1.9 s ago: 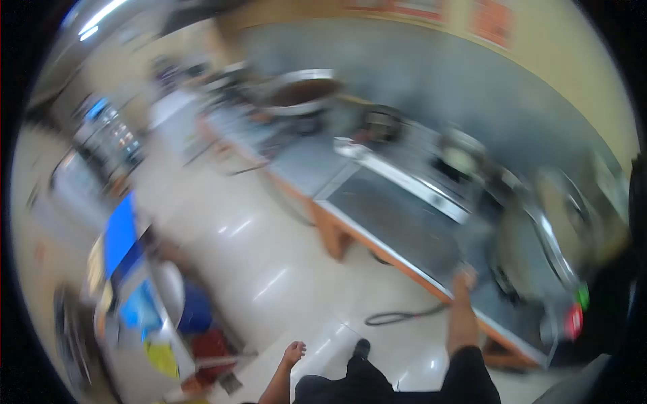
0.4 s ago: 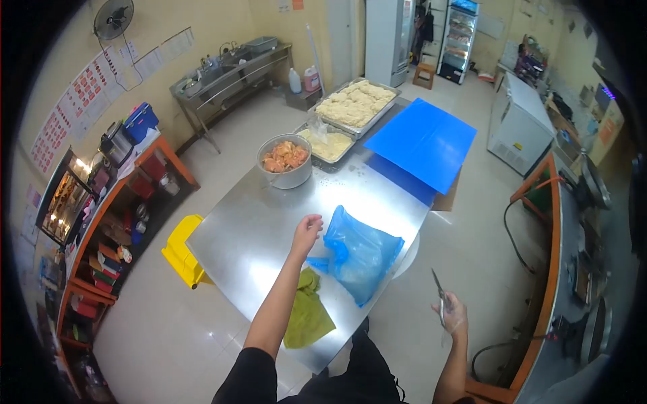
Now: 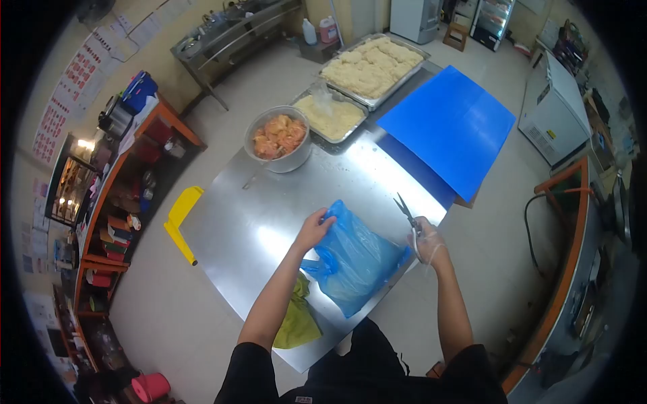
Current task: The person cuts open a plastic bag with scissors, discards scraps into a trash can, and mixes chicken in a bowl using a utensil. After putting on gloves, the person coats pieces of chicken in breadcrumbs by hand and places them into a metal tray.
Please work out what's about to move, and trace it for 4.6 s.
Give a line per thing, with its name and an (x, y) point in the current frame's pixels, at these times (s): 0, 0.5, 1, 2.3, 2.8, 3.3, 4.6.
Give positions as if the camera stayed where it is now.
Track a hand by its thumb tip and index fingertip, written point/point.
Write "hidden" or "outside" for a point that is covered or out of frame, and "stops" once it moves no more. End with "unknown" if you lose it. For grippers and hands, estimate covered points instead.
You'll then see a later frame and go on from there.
kitchen scissors: (412, 222) (420, 247) (444, 268) hidden (382, 256) (369, 249) (318, 273)
filled blue plastic bag: (354, 258) (357, 255) (386, 282) hidden (281, 363) (287, 366) (365, 277)
left hand: (336, 219)/(335, 216) (326, 226)/(327, 227) (235, 357)/(212, 334) unknown
right hand: (409, 237)/(413, 226) (404, 251)/(411, 244) (440, 256)/(443, 253) unknown

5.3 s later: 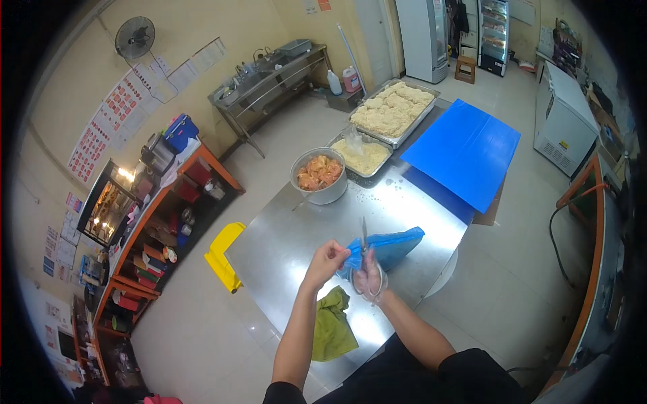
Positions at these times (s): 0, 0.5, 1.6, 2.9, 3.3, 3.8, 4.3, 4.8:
kitchen scissors: (365, 252) (398, 273) (469, 158) (376, 252) (301, 293) (315, 297) stops
filled blue plastic bag: (388, 249) (374, 258) (423, 197) (372, 275) (377, 281) stops
small blue plastic scrap: hidden (323, 265) (399, 274) (243, 372) (189, 382) (181, 336) (141, 298) (154, 239)
left hand: (347, 250)/(343, 253) (316, 264)/(316, 264) (397, 274)/(397, 272) (240, 373)/(236, 369) (186, 384)/(184, 382) (178, 336)/(176, 331) (136, 298)/(136, 296) (138, 242)/(139, 241)
right hand: (373, 252)/(352, 264) (378, 277)/(393, 267) (445, 161)/(448, 154) (363, 267)/(363, 261) (289, 307)/(298, 298) (186, 311)/(187, 304) (144, 298)/(146, 297) (154, 238)/(157, 237)

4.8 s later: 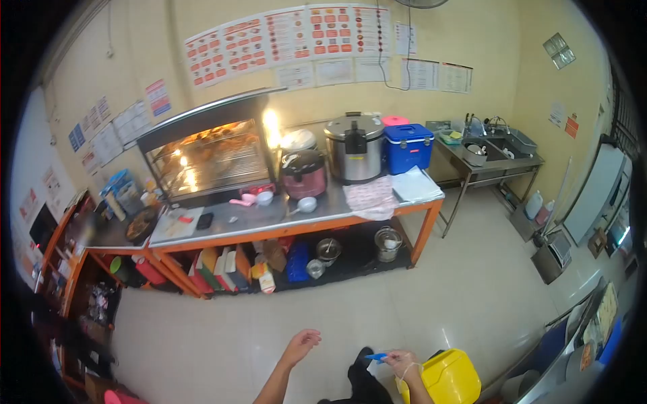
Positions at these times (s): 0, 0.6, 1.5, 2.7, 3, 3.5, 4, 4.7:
small blue plastic scrap: (376, 358) (454, 274) (533, 305) (480, 375) hidden hidden hidden hidden
left hand: (319, 340)/(320, 335) (452, 271)/(452, 270) (534, 302)/(533, 303) (484, 376)/(482, 380) (462, 388)/(461, 391) (458, 385)/(457, 394) (512, 352)/(507, 354) (580, 302)/(578, 302)
right hand: (381, 359)/(384, 358) (456, 279)/(457, 280) (478, 338)/(474, 339) (473, 305)/(471, 305) (463, 304)/(463, 302) (460, 317)/(460, 315) (505, 362)/(487, 376) (609, 300)/(607, 327)

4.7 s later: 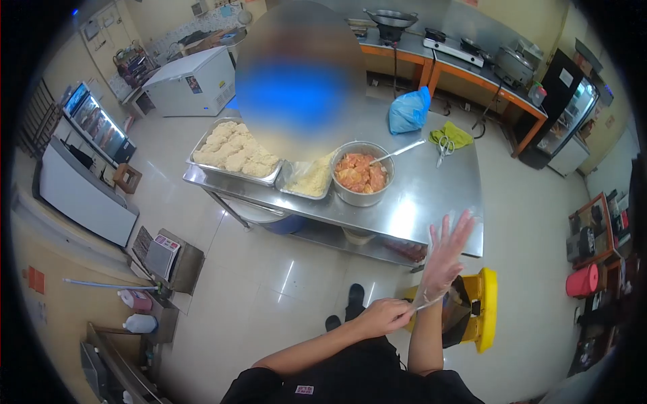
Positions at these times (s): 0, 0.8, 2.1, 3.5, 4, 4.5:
long metal slotted spatula: (394, 153) (394, 153) (365, 133) (379, 132) (381, 135) (379, 121)
left hand: (410, 315)/(405, 315) (312, 186)/(317, 182) (323, 172)/(326, 175) (334, 173)/(330, 172) stops
right hand: (466, 268)/(470, 218) (418, 135)/(407, 137) (402, 101)/(384, 112) (408, 106)/(398, 120) (406, 103)/(394, 116) (417, 82)/(401, 98)

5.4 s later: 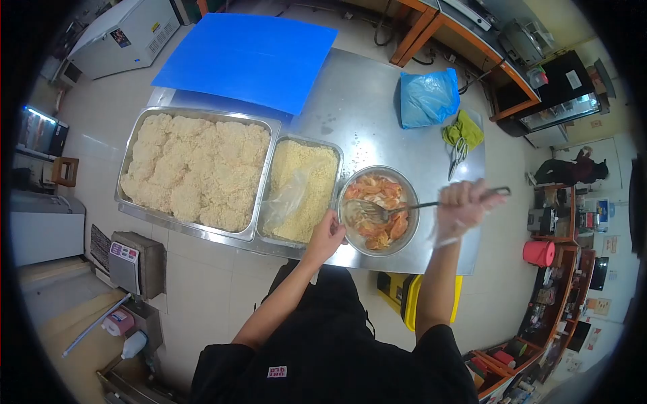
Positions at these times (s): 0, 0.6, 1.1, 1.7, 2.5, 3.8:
long metal slotted spatula: (423, 205) (429, 187) (418, 191) (410, 182) (433, 255) (427, 216)
right hand: (505, 197)/(471, 199) (506, 195)/(486, 179) (467, 180)/(437, 181) (471, 155)/(443, 172) (508, 312)/(472, 296) (498, 251)/(468, 236)

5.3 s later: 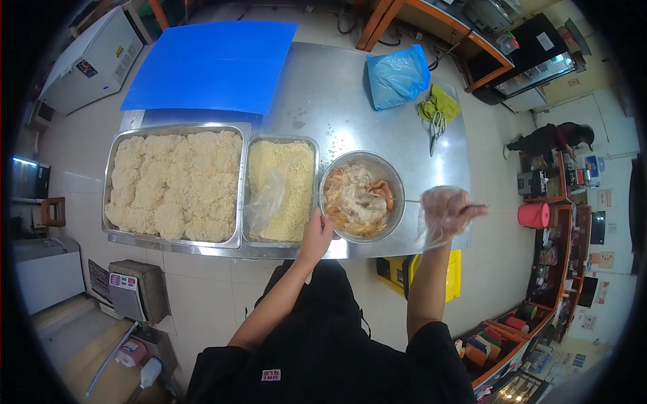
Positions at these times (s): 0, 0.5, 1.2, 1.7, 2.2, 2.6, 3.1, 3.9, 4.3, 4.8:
long metal slotted spatula: (417, 202) (420, 230) (376, 213) (397, 189) (416, 183) (386, 142) (397, 161) (446, 238) (403, 224) (405, 198)
right hand: (490, 212)/(453, 213) (509, 276)/(468, 263) (421, 217)/(394, 220) (457, 178)/(425, 180) (481, 230)/(440, 211) (440, 117)/(416, 137) (446, 113)/(427, 144) (525, 246)/(487, 247) (442, 227)/(416, 226) (471, 183)/(437, 194)

